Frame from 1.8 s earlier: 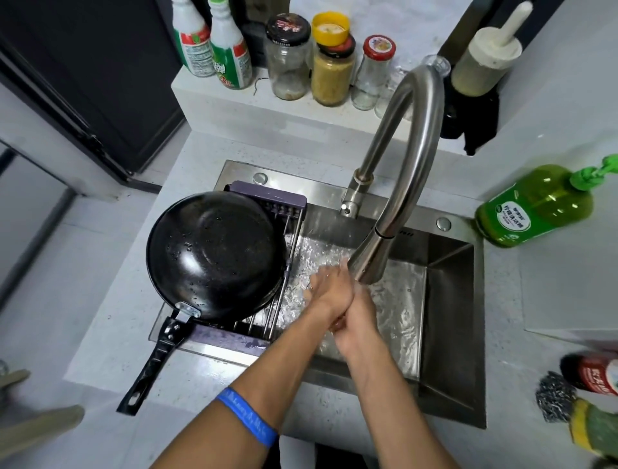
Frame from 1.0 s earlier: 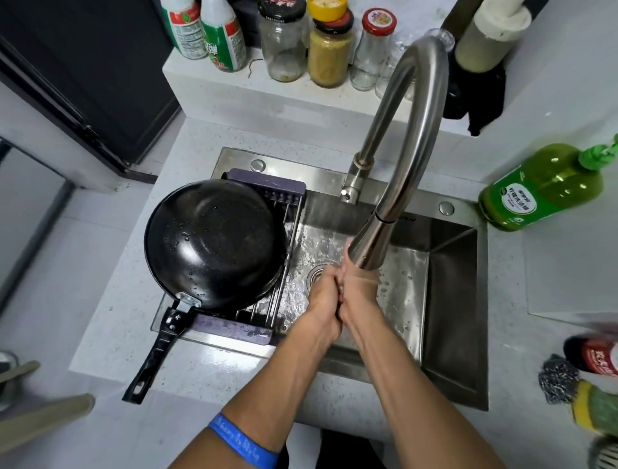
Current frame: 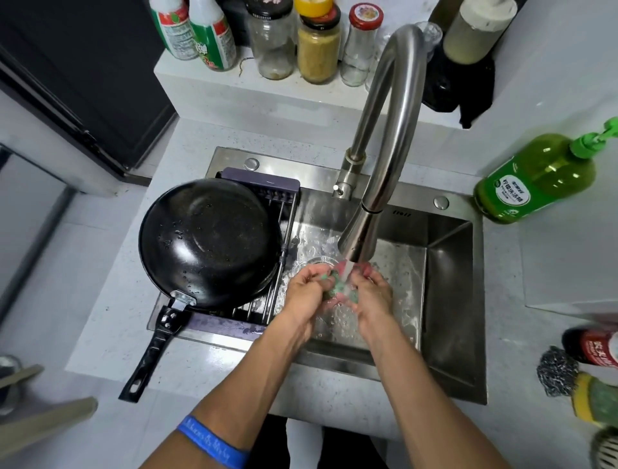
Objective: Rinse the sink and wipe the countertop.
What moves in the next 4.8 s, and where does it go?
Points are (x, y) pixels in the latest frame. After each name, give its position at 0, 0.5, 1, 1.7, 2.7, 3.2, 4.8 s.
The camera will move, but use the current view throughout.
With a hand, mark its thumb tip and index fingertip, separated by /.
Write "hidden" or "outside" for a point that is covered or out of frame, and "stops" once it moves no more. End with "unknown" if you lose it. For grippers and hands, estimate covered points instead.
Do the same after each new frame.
green and pink cleaning cloth: (342, 287) (335, 277) (363, 297) hidden hidden hidden (333, 282)
left hand: (330, 289)/(333, 274) (334, 270)/(345, 268) (365, 260)/(368, 261) (339, 256)/(346, 273) (346, 268)/(355, 267) (360, 263)/(367, 270) (314, 252)/(330, 252)
right hand: (350, 276)/(350, 271) (332, 272)/(335, 264) (363, 268)/(344, 265) unknown

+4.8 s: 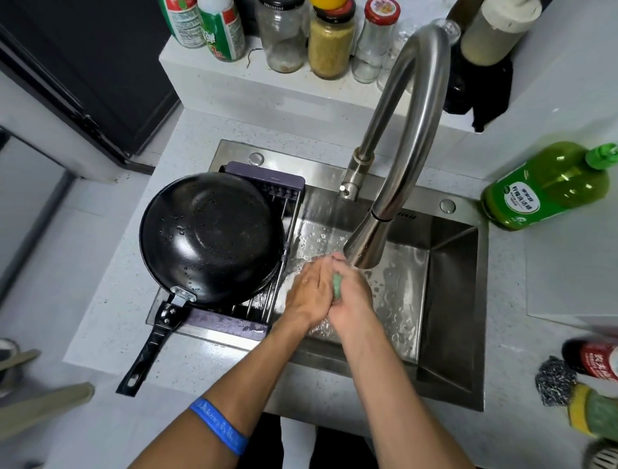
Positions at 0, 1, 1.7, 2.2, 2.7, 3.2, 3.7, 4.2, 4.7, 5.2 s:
green and pink cleaning cloth: (337, 285) (334, 287) (339, 289) (343, 289) (368, 287) (395, 290) (427, 294) (491, 306) (502, 295) (535, 291)
left hand: (319, 255)/(335, 255) (324, 276)/(338, 279) (343, 285)/(351, 278) (336, 283)/(343, 278) (321, 282)/(334, 280) (354, 329)/(366, 330) (447, 279)/(426, 288) (470, 282)/(467, 282) (480, 261)/(478, 254) (497, 269)/(502, 260)
right hand: (324, 260)/(319, 260) (332, 270)/(335, 261) (344, 266)/(339, 267) (346, 267)/(330, 269) (362, 265)/(364, 252) (384, 269)/(387, 287) (447, 291)/(423, 289) (546, 307)/(504, 300) (534, 305)/(524, 301) (550, 305)/(574, 289)

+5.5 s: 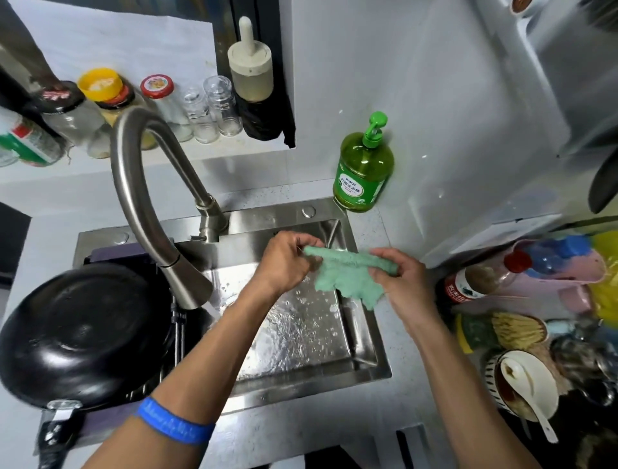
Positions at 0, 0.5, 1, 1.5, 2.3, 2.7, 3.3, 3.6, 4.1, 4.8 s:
green and pink cleaning cloth: (350, 274) (369, 248) (370, 230) (360, 236) stops
steel pull-out faucet spray head: (186, 283) (186, 283) (186, 283) (186, 283) (176, 269) (231, 251) (309, 258) (298, 278) (268, 309) (203, 306)
left hand: (320, 262)/(324, 256) (351, 211)/(350, 205) (338, 286)/(341, 282) (288, 329)/(291, 321) (186, 409)/(188, 384) (164, 427)/(173, 387) (168, 435)/(183, 387) (170, 427)/(185, 389) (163, 429)/(182, 391) (164, 427)/(186, 387)
right hand: (372, 271)/(370, 255) (392, 257)/(393, 271) (366, 258)/(364, 241) (289, 263)/(288, 270) (169, 267)/(168, 275) (213, 257)/(222, 252) (290, 249)/(304, 256) (271, 272)/(294, 281) (257, 302)/(267, 317) (191, 304)/(189, 305)

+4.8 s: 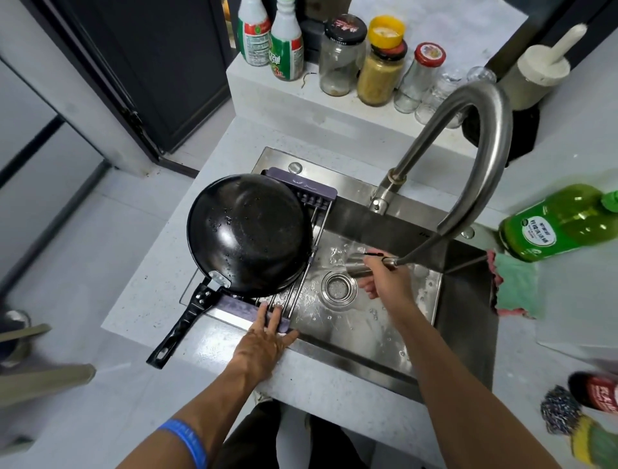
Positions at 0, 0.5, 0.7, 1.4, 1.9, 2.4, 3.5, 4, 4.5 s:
steel pull-out faucet spray head: (368, 268) (376, 247) (386, 247) (400, 260) (382, 285) (402, 277) (384, 239) stops
left hand: (270, 342)/(300, 322) (278, 347)/(301, 321) (280, 351)/(300, 322) (277, 338)/(305, 321) (274, 344)/(297, 321) (275, 342)/(302, 320) stops
right hand: (362, 261)/(357, 260) (375, 245)/(374, 234) (381, 245)/(380, 236) (390, 259)/(388, 255) (381, 280)/(379, 276) (397, 273)/(396, 279) (422, 241)/(415, 222) (375, 210)/(376, 215) (401, 209)/(400, 205)

